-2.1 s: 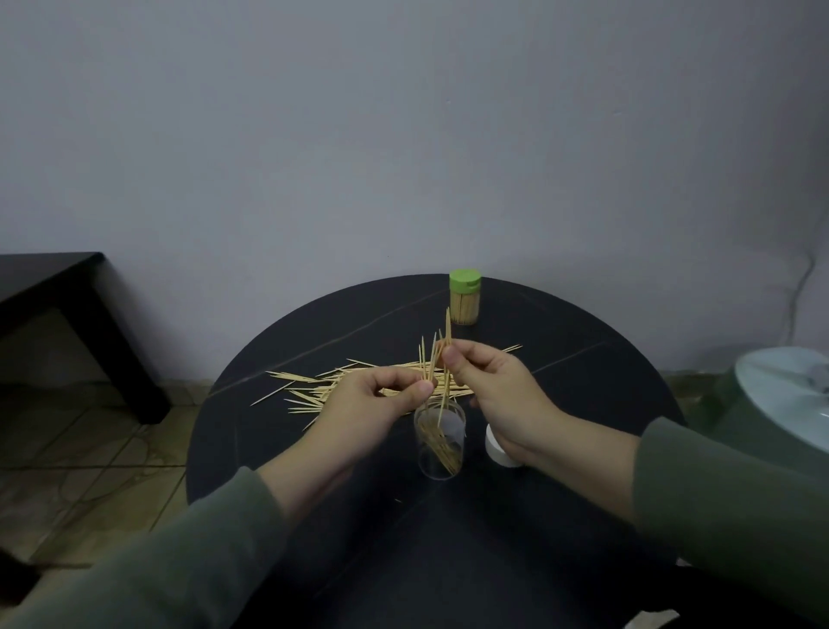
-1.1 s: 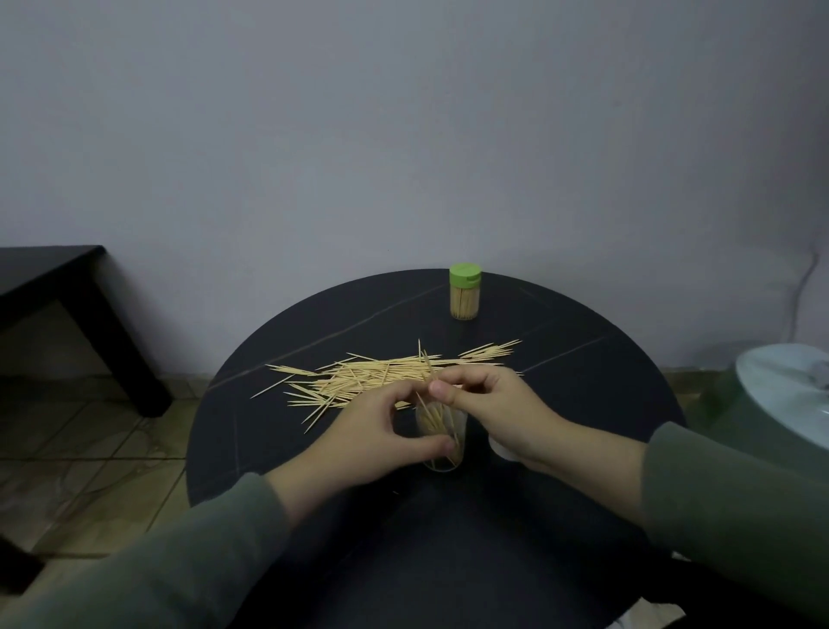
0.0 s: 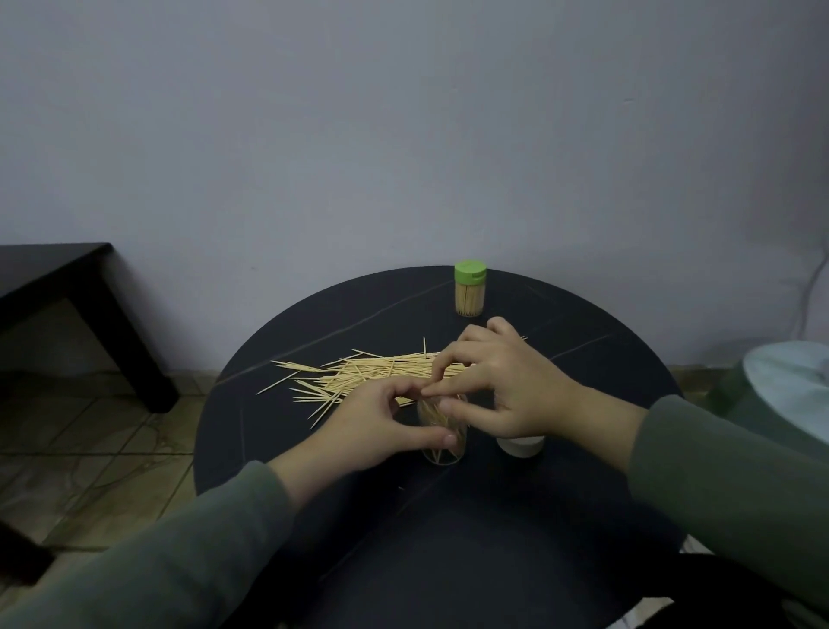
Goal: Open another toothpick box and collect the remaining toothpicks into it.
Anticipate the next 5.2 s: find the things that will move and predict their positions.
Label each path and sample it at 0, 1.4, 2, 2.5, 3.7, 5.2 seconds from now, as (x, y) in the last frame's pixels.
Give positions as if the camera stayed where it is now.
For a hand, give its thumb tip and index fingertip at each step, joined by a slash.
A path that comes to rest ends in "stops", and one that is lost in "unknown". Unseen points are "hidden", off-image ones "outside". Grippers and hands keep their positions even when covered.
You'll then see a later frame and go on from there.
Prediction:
pile of loose wooden toothpicks: (372, 371) (413, 368) (418, 370) (416, 377) (416, 377) (430, 369)
small bunch of toothpicks: hidden hidden hidden (413, 356) (421, 383) hidden
small bunch of toothpicks: hidden hidden hidden (450, 333) (444, 397) hidden
left hand: (456, 436)/(451, 395) (418, 379)/(415, 369) (422, 373)/(422, 370) (407, 360)/(410, 359) (431, 391)/(428, 387) (427, 372)/(425, 363)
right hand: (435, 398)/(420, 392) (461, 370)/(458, 370) (465, 357)/(459, 351) (454, 343)/(450, 334) (441, 389)/(427, 378) (461, 374)/(457, 371)

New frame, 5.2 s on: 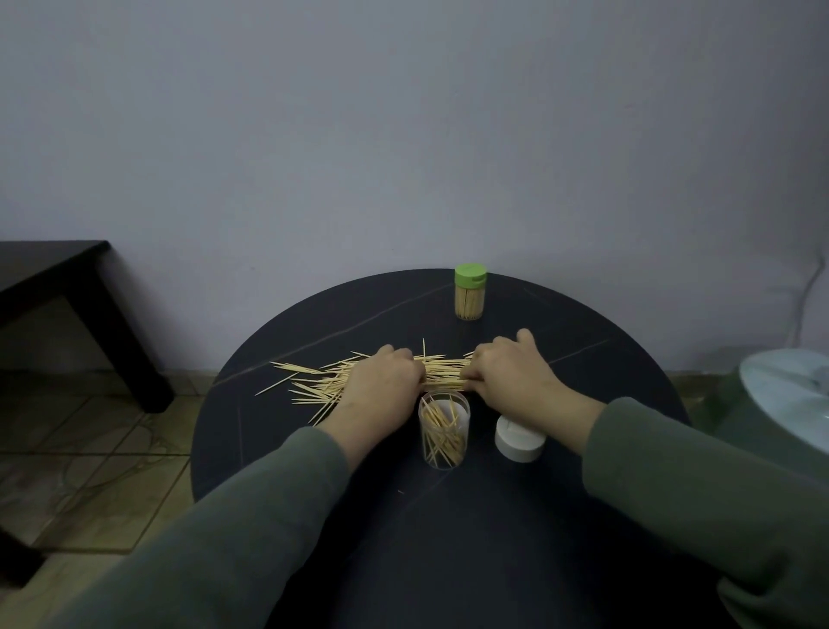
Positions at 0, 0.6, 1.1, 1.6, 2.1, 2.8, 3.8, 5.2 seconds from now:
pile of loose wooden toothpicks: (430, 372) (422, 375) (406, 378) (406, 378) (406, 378) (429, 374) (430, 374) (410, 377)
small bunch of toothpicks: hidden (415, 361) (419, 322) (430, 381) hidden hidden hidden hidden
small bunch of toothpicks: hidden (456, 358) (445, 337) (458, 369) hidden hidden hidden hidden
left hand: (427, 375)/(425, 366) (415, 356)/(415, 350) (422, 327)/(427, 330) (440, 389)/(438, 387) (412, 354)/(422, 360) (428, 385)/(432, 363) (426, 383)/(426, 366) (417, 322)/(430, 320)
right hand: (461, 377)/(457, 374) (455, 349)/(448, 344) (442, 335)/(430, 326) (456, 369)/(439, 363) (456, 366)/(445, 353) (470, 390)/(462, 350) (472, 375)/(471, 382) (441, 359)/(439, 355)

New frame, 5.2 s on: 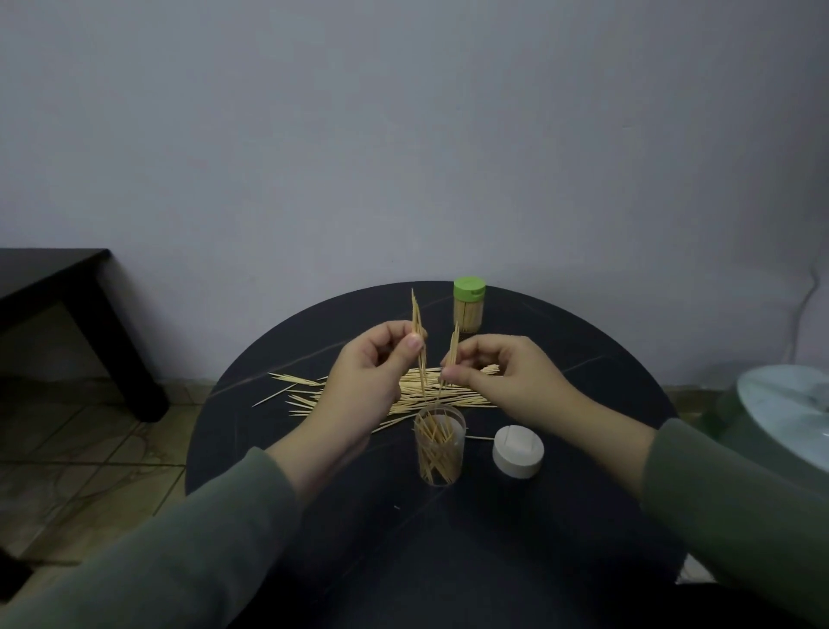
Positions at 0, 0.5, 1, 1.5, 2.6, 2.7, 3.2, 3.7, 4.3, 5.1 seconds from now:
pile of loose wooden toothpicks: (408, 392) (408, 392) (408, 392) (435, 386) (429, 385) (431, 384) (437, 386) (385, 392) stops
small bunch of toothpicks: (418, 336) (431, 411) hidden hidden hidden hidden hidden hidden hidden hidden
small bunch of toothpicks: (451, 357) (442, 416) hidden hidden hidden hidden hidden hidden hidden hidden
small bunch of toothpicks: hidden hidden hidden hidden hidden hidden hidden (413, 343) (424, 386) hidden
small bunch of toothpicks: hidden hidden hidden hidden hidden hidden hidden (457, 356) (449, 377) hidden
left hand: (416, 336)/(429, 334) (435, 407)/(439, 403) (421, 404)/(424, 389) (439, 400)/(440, 380) (425, 377)/(426, 368) (427, 379)/(428, 370) (433, 378)/(432, 372) (415, 343)/(421, 344) (430, 394)/(437, 396) (419, 401)/(432, 386)
right hand: (439, 374)/(437, 369) (437, 411)/(431, 404) (457, 428)/(461, 406) (466, 395)/(462, 372) (478, 378)/(473, 370) (479, 379)/(473, 371) (475, 376)/(482, 393) (459, 363)/(456, 358) (447, 390)/(431, 386) (446, 463)/(423, 387)

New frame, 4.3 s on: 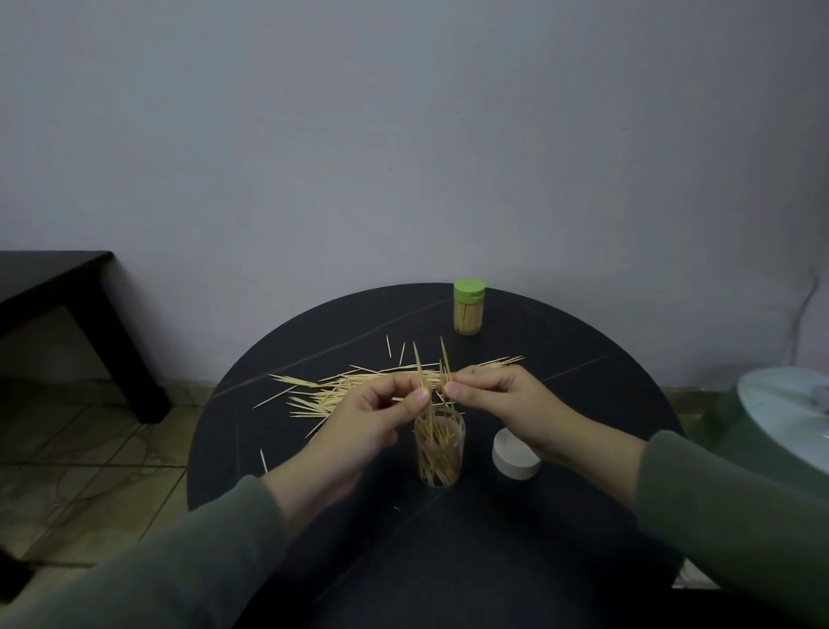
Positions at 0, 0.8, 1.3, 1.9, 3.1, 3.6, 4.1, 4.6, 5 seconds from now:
pile of loose wooden toothpicks: (356, 384) (356, 384) (356, 384) (356, 384) (360, 389) (375, 384) (382, 384) (393, 390) (395, 393)
left hand: (430, 395)/(436, 397) (419, 402)/(431, 387) (448, 469)/(458, 408) (297, 416)/(341, 411) (352, 407)/(346, 400) (360, 407)/(349, 356) (362, 396)/(355, 353) (385, 392)/(377, 373) (387, 380)/(392, 367)
right hand: (447, 391)/(431, 387) (445, 464)/(423, 388) (437, 453)/(425, 408) (449, 396)/(423, 335) (386, 371)/(392, 355) (380, 344)/(410, 334) (382, 345)/(386, 345) (407, 367)/(408, 363) (415, 379)/(411, 369)

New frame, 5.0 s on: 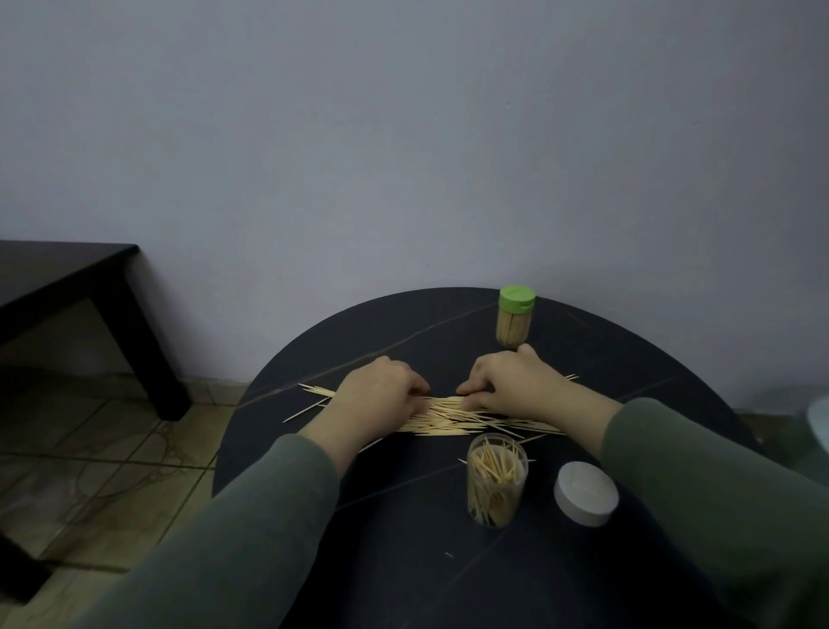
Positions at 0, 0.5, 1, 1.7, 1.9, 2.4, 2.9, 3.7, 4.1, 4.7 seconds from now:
pile of loose wooden toothpicks: (440, 415) (440, 418) (444, 418) (412, 432) stops
small bunch of toothpicks: hidden hidden hidden (457, 377) (469, 367) (479, 362) (491, 419) hidden hidden hidden
small bunch of toothpicks: hidden hidden hidden (499, 368) (504, 359) (513, 369) (512, 411) hidden hidden hidden
left hand: (429, 398)/(433, 382) (429, 394)/(437, 391) (431, 391)/(434, 377) (447, 380)/(447, 372) (466, 379)/(469, 377) (479, 373)/(495, 371) (499, 438)/(506, 436) (506, 507)/(516, 435) (514, 498)/(510, 438) (503, 508)/(509, 441)
right hand: (460, 398)/(453, 385) (466, 389)/(458, 386) (470, 390)/(461, 381) (497, 376)/(489, 372) (499, 368)/(490, 356) (509, 371)/(494, 361) (508, 419)/(489, 404) (523, 470)/(490, 423) (493, 488)/(468, 417) (536, 449)/(495, 417)

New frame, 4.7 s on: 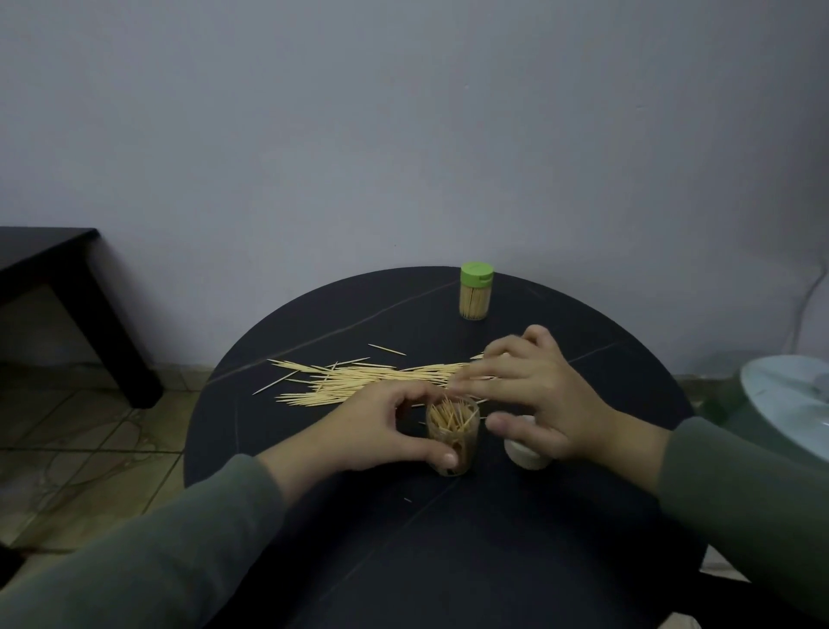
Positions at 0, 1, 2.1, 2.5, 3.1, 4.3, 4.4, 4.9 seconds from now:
pile of loose wooden toothpicks: (363, 379) (425, 380) (444, 378) (442, 378) (360, 380) stops
small bunch of toothpicks: hidden hidden hidden hidden (439, 365) (448, 388) (443, 393) hidden
small bunch of toothpicks: hidden hidden hidden hidden (488, 351) (459, 370) (458, 376) hidden
left hand: (454, 454)/(461, 397) (406, 352)/(403, 341) (443, 367)/(443, 356) (441, 365)/(441, 356) (431, 356)/(434, 348) (452, 403)/(463, 403) (453, 406)/(465, 399) (439, 434)/(457, 367)
right hand: (478, 397)/(447, 375) (522, 356)/(500, 334) (484, 371)/(470, 351) (485, 368)/(471, 360) (488, 352)/(482, 347) (455, 370)/(445, 358) (454, 375)/(441, 364) (456, 395)/(440, 361)

